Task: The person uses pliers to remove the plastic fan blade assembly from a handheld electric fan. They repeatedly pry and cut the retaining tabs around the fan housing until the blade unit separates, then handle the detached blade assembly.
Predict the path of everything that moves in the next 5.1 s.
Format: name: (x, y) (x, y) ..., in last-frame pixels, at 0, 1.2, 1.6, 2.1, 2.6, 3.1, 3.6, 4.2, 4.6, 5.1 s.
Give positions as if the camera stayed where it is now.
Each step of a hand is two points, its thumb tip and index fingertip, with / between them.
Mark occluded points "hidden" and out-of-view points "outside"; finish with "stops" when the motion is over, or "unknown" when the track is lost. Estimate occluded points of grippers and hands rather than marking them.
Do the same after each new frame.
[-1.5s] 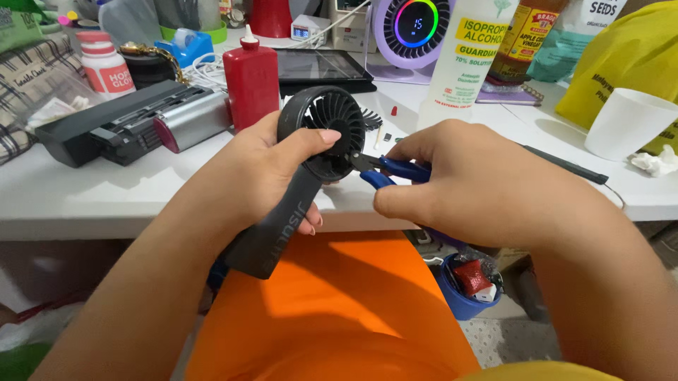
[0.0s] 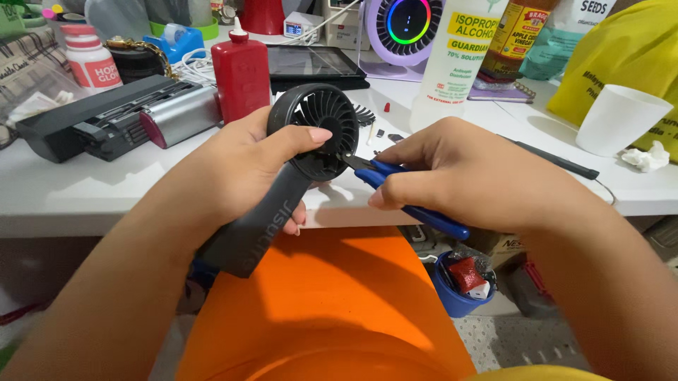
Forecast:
black handheld fan: (286, 180) (281, 175) (287, 175) (285, 172) (289, 175) (282, 158) (276, 145) (280, 146) (288, 147) (298, 153)
blue-handled cutting pliers: (390, 184) (401, 176) (417, 187) (381, 184) (395, 169) (397, 168) (399, 157) (401, 161) (401, 160) (393, 164)
left hand: (321, 134)/(322, 143) (319, 127)/(317, 141) (323, 129)/(323, 141) (325, 123)/(321, 148) (336, 136)/(319, 148) (334, 118)/(308, 148) (324, 112)/(320, 164) (320, 104)/(322, 150) (332, 91)/(330, 151) (319, 87)/(339, 150)
right hand: (374, 199)/(380, 194) (383, 185)/(386, 180) (395, 165)/(378, 190) (367, 228)/(404, 183) (396, 201)/(404, 177) (384, 190)/(375, 173) (386, 184)/(379, 158) (382, 182)/(369, 157) (380, 179)/(384, 162) (376, 175)/(376, 172)

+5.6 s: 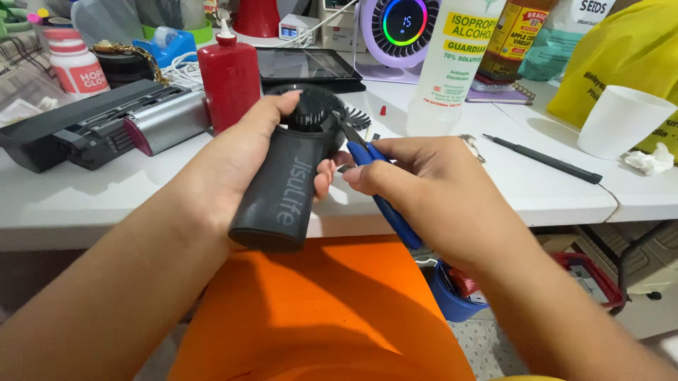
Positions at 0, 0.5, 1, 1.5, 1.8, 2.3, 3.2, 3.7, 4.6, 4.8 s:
black handheld fan: (293, 161) (276, 183) (258, 186) (265, 186) (271, 192) (266, 193) (283, 195) (280, 187) (275, 180) (277, 182)
blue-handled cutting pliers: (373, 169) (408, 169) (406, 179) (385, 175) (384, 171) (391, 176) (398, 181) (387, 181) (411, 195) (410, 197)
left hand: (297, 94)/(327, 146) (310, 131)/(305, 159) (305, 135)/(291, 169) (317, 142)/(299, 163) (328, 150)/(313, 161) (303, 141)/(288, 166) (340, 156)/(313, 158) (341, 133)/(308, 153) (301, 115)/(306, 159) (306, 113)/(311, 153)
right hand: (366, 178)/(355, 178) (389, 189)/(403, 167) (392, 198)/(389, 160) (380, 208)/(375, 144) (384, 205)/(387, 153) (374, 206)/(370, 147) (399, 220)/(403, 181) (369, 218)/(382, 188) (387, 183)/(383, 203) (371, 182)/(393, 202)

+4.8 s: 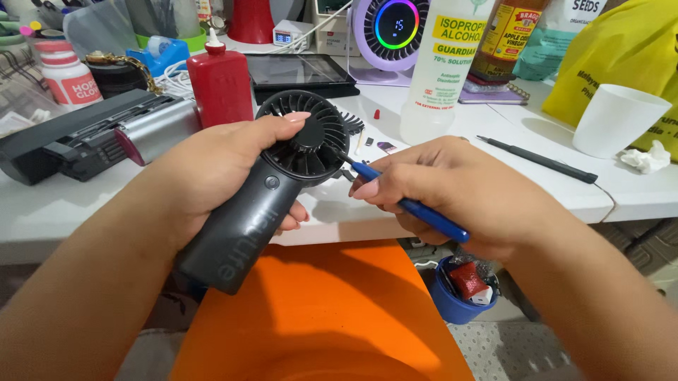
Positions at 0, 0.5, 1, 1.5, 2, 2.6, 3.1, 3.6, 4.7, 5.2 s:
black handheld fan: (271, 187) (275, 190) (274, 192) (270, 187) (275, 190) (285, 200) (290, 202) (297, 213) (284, 227) (286, 230)
blue-handled cutting pliers: (403, 199) (405, 192) (411, 209) (396, 188) (388, 202) (402, 205) (382, 222) (402, 215) (405, 192) (386, 195)
left hand: (298, 118)/(306, 158) (306, 123)/(304, 166) (304, 118)/(310, 155) (282, 110)/(304, 151) (289, 109)/(308, 147) (310, 126)/(310, 158) (313, 131)/(312, 162) (290, 135)/(323, 160) (294, 150)/(311, 193) (298, 153)/(308, 192)
right hand: (363, 185)/(387, 205) (372, 214)/(400, 188) (387, 184)/(366, 204) (406, 151)/(354, 199) (402, 171)/(345, 207) (421, 176)/(369, 219) (363, 239)/(360, 238) (424, 187)/(373, 216) (394, 225)/(396, 170) (380, 230)/(380, 186)

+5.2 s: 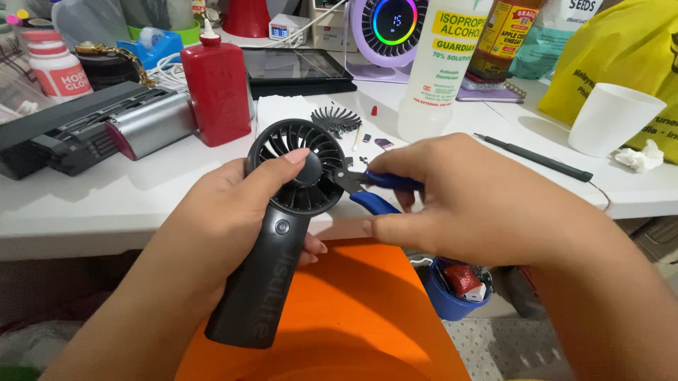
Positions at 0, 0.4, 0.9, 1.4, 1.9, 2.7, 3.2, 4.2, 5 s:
black handheld fan: (281, 230) (278, 237) (272, 222) (287, 221) (282, 236) (273, 237) (255, 235) (269, 237) (265, 222)
blue-handled cutting pliers: (383, 194) (418, 213) (400, 198) (413, 214) (424, 199) (389, 201) (436, 212) (406, 190) (445, 177)
left hand: (294, 150)/(303, 190) (289, 163)/(294, 198) (269, 144)/(299, 183) (237, 131)/(293, 160) (292, 155)/(310, 193) (301, 161)/(304, 201) (281, 158)/(293, 194) (298, 157)/(299, 206) (269, 146)/(288, 175)
right hand: (378, 230)/(377, 184) (389, 208)/(395, 222) (423, 164)/(372, 211) (436, 190)/(414, 214) (403, 172)/(391, 201) (394, 235)/(373, 175) (419, 196)/(381, 236) (416, 234)/(401, 161) (430, 163)/(397, 176)

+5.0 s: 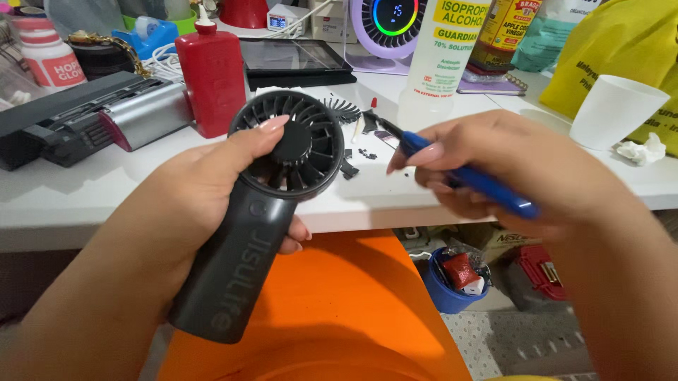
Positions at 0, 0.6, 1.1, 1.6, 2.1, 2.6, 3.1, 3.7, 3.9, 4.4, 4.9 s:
black handheld fan: (261, 212) (269, 230) (261, 234) (271, 237) (264, 202) (272, 236) (276, 247) (274, 231) (275, 235) stops
blue-handled cutting pliers: (445, 166) (410, 168) (413, 197) (427, 205) (442, 189) (430, 158) (407, 172) (399, 186) (402, 190) (427, 219) (425, 216)
left hand: (264, 133)/(284, 164) (300, 148)/(299, 198) (304, 159)/(301, 197) (305, 164)/(307, 205) (253, 120)/(304, 157) (286, 147)/(300, 194) (322, 179)/(310, 214) (310, 160)/(303, 197) (311, 166)/(300, 198) (307, 170)/(302, 203) (294, 162)/(292, 207)
right hand: (430, 151)/(396, 165) (419, 215)/(399, 144) (395, 218)/(372, 196) (429, 179)/(393, 225) (476, 168)/(431, 186) (406, 173)/(416, 144) (418, 207)/(391, 140) (398, 221)/(385, 182) (400, 226)/(390, 187) (397, 210)/(379, 220) (421, 191)/(390, 232)

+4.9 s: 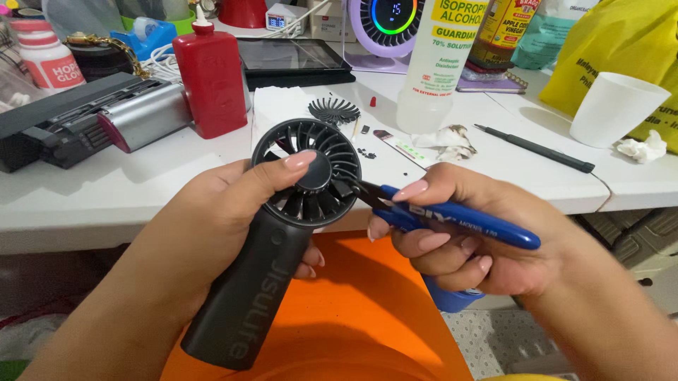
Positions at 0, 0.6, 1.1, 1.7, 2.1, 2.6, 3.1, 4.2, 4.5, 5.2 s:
black handheld fan: (276, 239) (245, 197) (264, 225) (270, 233) (259, 237) (257, 252) (257, 262) (253, 243) (253, 241) (253, 253)
blue-handled cutting pliers: (427, 215) (438, 218) (427, 167) (393, 182) (412, 207) (427, 225) (437, 214) (412, 200) (415, 203) (428, 213)
left hand: (295, 161)/(293, 207) (230, 116)/(279, 158) (273, 146)/(278, 194) (300, 155)/(297, 198) (302, 164)/(301, 194) (307, 176)/(300, 213) (287, 180)/(285, 236) (308, 169)/(298, 205) (305, 171)/(298, 203) (298, 179)/(292, 222)
right hand: (422, 190)/(392, 232) (470, 196)/(428, 218) (403, 179)/(422, 163) (398, 218)/(372, 152) (379, 216)/(353, 207) (405, 227)/(378, 229) (422, 206)/(395, 236) (392, 240)/(386, 188) (378, 234)/(394, 207) (417, 202)/(399, 242)

